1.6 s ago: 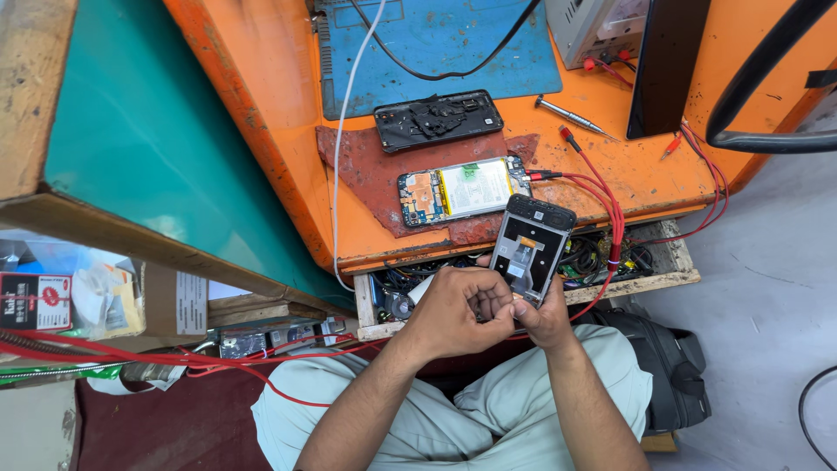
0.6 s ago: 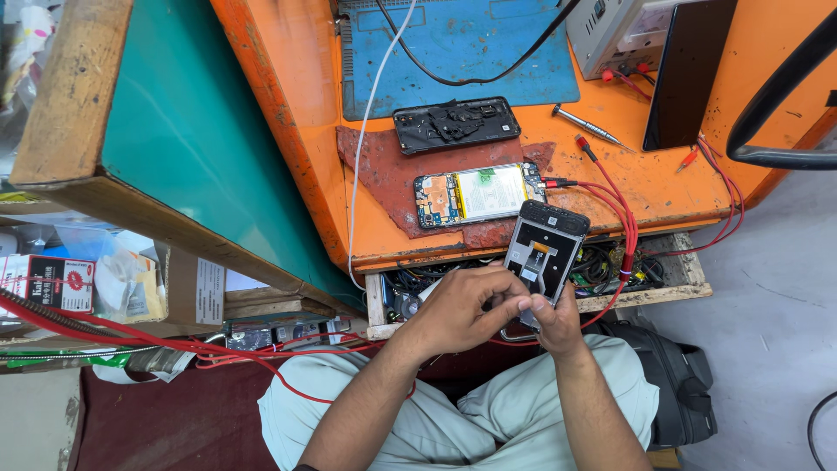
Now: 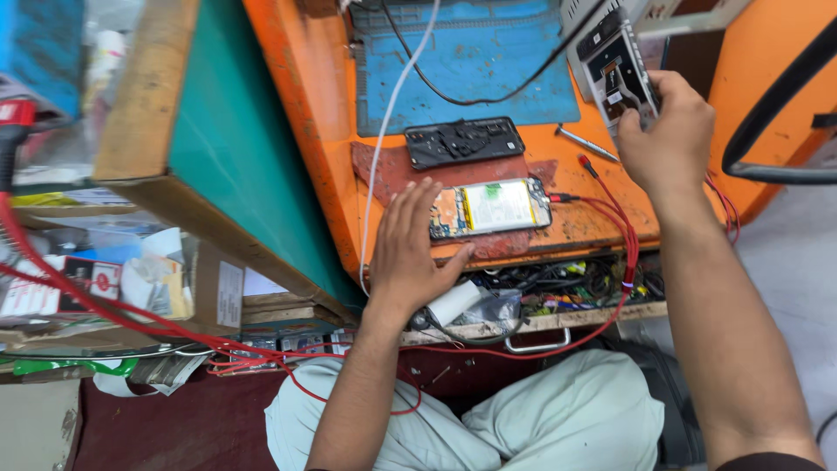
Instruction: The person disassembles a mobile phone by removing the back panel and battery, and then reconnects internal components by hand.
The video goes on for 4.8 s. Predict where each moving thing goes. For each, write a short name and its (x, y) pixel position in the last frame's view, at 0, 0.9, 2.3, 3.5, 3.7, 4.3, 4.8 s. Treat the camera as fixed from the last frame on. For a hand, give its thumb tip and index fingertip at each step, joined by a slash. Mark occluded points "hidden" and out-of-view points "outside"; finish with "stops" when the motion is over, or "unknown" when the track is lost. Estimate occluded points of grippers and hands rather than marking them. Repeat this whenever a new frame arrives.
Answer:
phone display assembly: (617, 72) (585, 92) (574, 129) stops
opened phone body with circuit board: (484, 208) (484, 208) (489, 214) (483, 213) (487, 220) (518, 254) (497, 310)
left hand: (469, 248)/(433, 186) (477, 244)/(447, 181) (478, 240)/(454, 185) (457, 205)/(462, 182) (471, 219)/(469, 192) (497, 290)/(510, 256) (513, 340)/(503, 263)
right hand: (628, 114)/(635, 90) (599, 127)/(603, 104) (493, 188)/(497, 187) (500, 190)/(503, 186) (507, 195)/(509, 192) (536, 254)/(514, 273) (506, 300)/(514, 323)

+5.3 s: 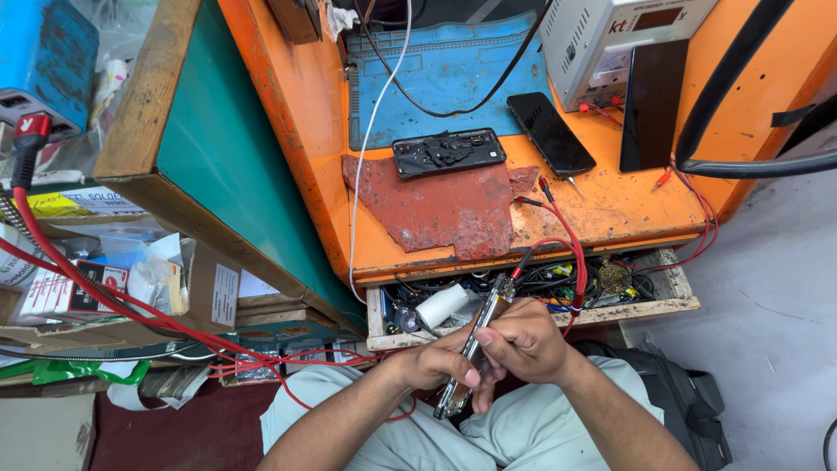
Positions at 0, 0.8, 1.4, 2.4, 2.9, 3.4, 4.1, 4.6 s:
opened phone body with circuit board: (473, 347) (478, 384) (475, 402) (444, 318) (444, 261) (449, 271) stops
silver battery with yellow edge: (485, 327) (488, 369) (496, 400) (582, 410) (547, 367) (580, 315) (453, 197) (462, 199)
left hand: (470, 376)/(507, 350) (473, 426)/(515, 354) (466, 444)/(492, 431) (411, 334)/(514, 315) (425, 250)/(491, 261) (441, 256)/(472, 259) (440, 260)/(473, 266) (447, 254)/(481, 250)
right hand: (479, 330)/(493, 355) (487, 381)/(494, 393) (503, 407)/(503, 417) (626, 400)/(605, 409) (571, 378)/(540, 333) (571, 335)/(587, 293) (463, 206)/(441, 193) (534, 168)/(559, 131)

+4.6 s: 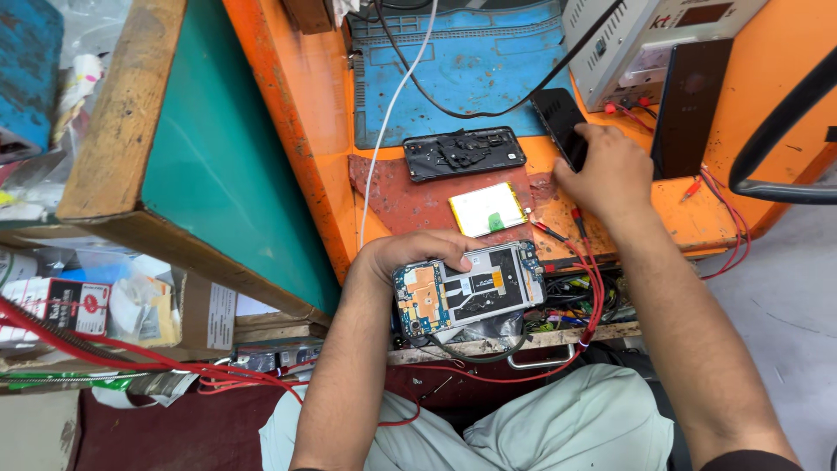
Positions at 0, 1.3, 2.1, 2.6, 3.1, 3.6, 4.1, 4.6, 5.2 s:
phone display assembly: (569, 133) (544, 314) (532, 323) stops
opened phone body with circuit board: (468, 288) (484, 271) stops
left hand: (463, 266)/(497, 259) (478, 259)/(508, 235) stops
right hand: (555, 168)/(584, 128) (535, 328)/(569, 286) (517, 346)/(558, 306) stops

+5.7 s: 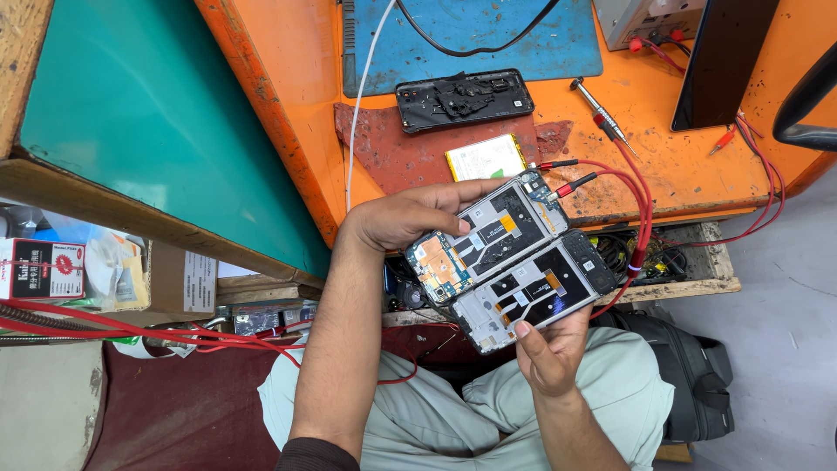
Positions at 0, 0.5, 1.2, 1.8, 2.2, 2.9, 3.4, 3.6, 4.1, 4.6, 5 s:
phone display assembly: (534, 290) (551, 312) (594, 297) (576, 305) (607, 314) (622, 286) (573, 286) (583, 260) (584, 285) (562, 299) (559, 298)
opened phone body with circuit board: (487, 235) (481, 248) (526, 241) (472, 203) (472, 204) (522, 246) (481, 203) (484, 194) stops
left hand: (468, 231)/(513, 187) (470, 223)/(520, 219) (459, 304)/(491, 247) (432, 188)/(442, 200) (430, 183)/(442, 197) (453, 270)/(477, 264) (407, 212)/(436, 191) (429, 248)/(441, 194) (449, 200)/(440, 191) (445, 192)/(443, 190) (440, 196)/(443, 194)
right hand: (521, 325)/(562, 270) (544, 348)/(590, 264) (584, 308)/(612, 237) (579, 316)/(593, 254) (650, 333)/(632, 250) (647, 321)/(638, 228) (572, 284)/(578, 236) (573, 258)/(589, 213) (560, 280)/(580, 230) (539, 305)/(567, 242) (539, 304)/(559, 239)

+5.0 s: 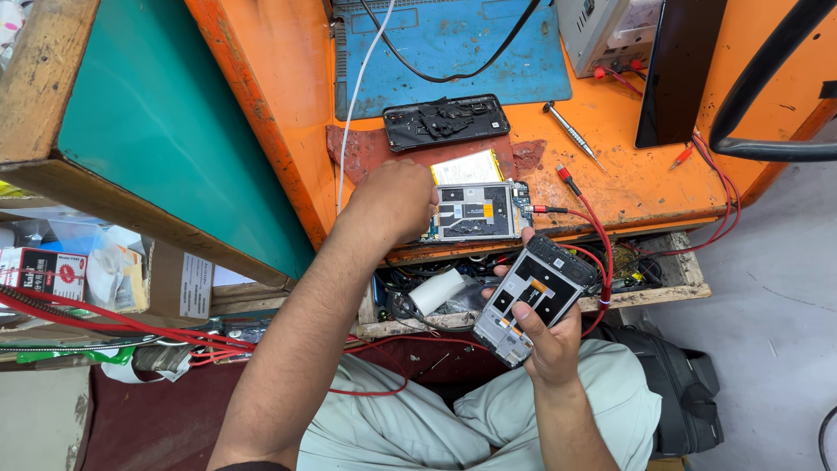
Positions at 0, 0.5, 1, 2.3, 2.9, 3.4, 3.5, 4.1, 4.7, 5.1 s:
phone display assembly: (535, 300) (531, 299) (529, 300) (528, 302) (520, 298) (522, 299) (523, 299) (529, 296) (529, 291) (555, 299)
left hand: (425, 209)/(428, 207) (445, 241)/(439, 208) (446, 223)/(443, 202) (446, 239)/(458, 203) (483, 198)/(482, 179) (479, 210)/(449, 178) (473, 203)/(451, 180) (470, 197)/(469, 183) (506, 197)/(501, 182) (525, 328)/(506, 308)
right hand: (517, 306)/(534, 246) (514, 307)/(532, 246) (536, 306)/(532, 244) (569, 305)/(530, 241) (568, 298)/(519, 246) (551, 317)/(521, 246) (552, 310)/(525, 243) (547, 294)/(538, 237) (570, 279)/(522, 243) (617, 327)/(567, 253)

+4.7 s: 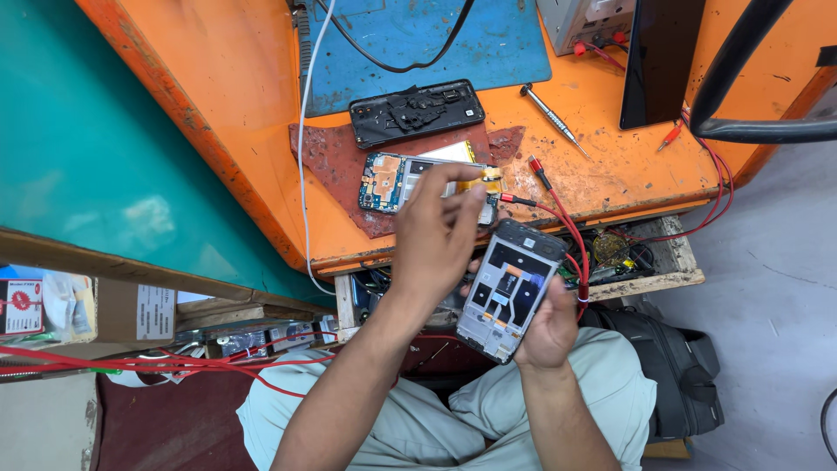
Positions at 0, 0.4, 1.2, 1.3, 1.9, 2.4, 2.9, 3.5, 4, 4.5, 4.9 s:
phone display assembly: (511, 290) (538, 298) (494, 314) (480, 297) (500, 171) (501, 172) (570, 160) (541, 196) (468, 179) (475, 158) (477, 177)
left hand: (479, 194)/(473, 178) (507, 331)/(487, 310) (473, 314)/(477, 298) (454, 290)/(461, 272) (460, 164)/(466, 153) (468, 174)/(475, 162) (502, 148)/(517, 137) (482, 235)/(489, 215) (427, 182)/(428, 172) (392, 218)/(374, 147) (398, 222)/(370, 160)
right hand: (553, 277)/(503, 239) (602, 326)/(550, 249) (502, 363)/(512, 266) (478, 341)/(500, 254) (493, 209)/(463, 145) (501, 211)/(475, 150) (589, 197)/(561, 123) (508, 252)/(528, 173) (441, 204)/(427, 169) (428, 188)/(406, 167) (425, 205)/(402, 185)

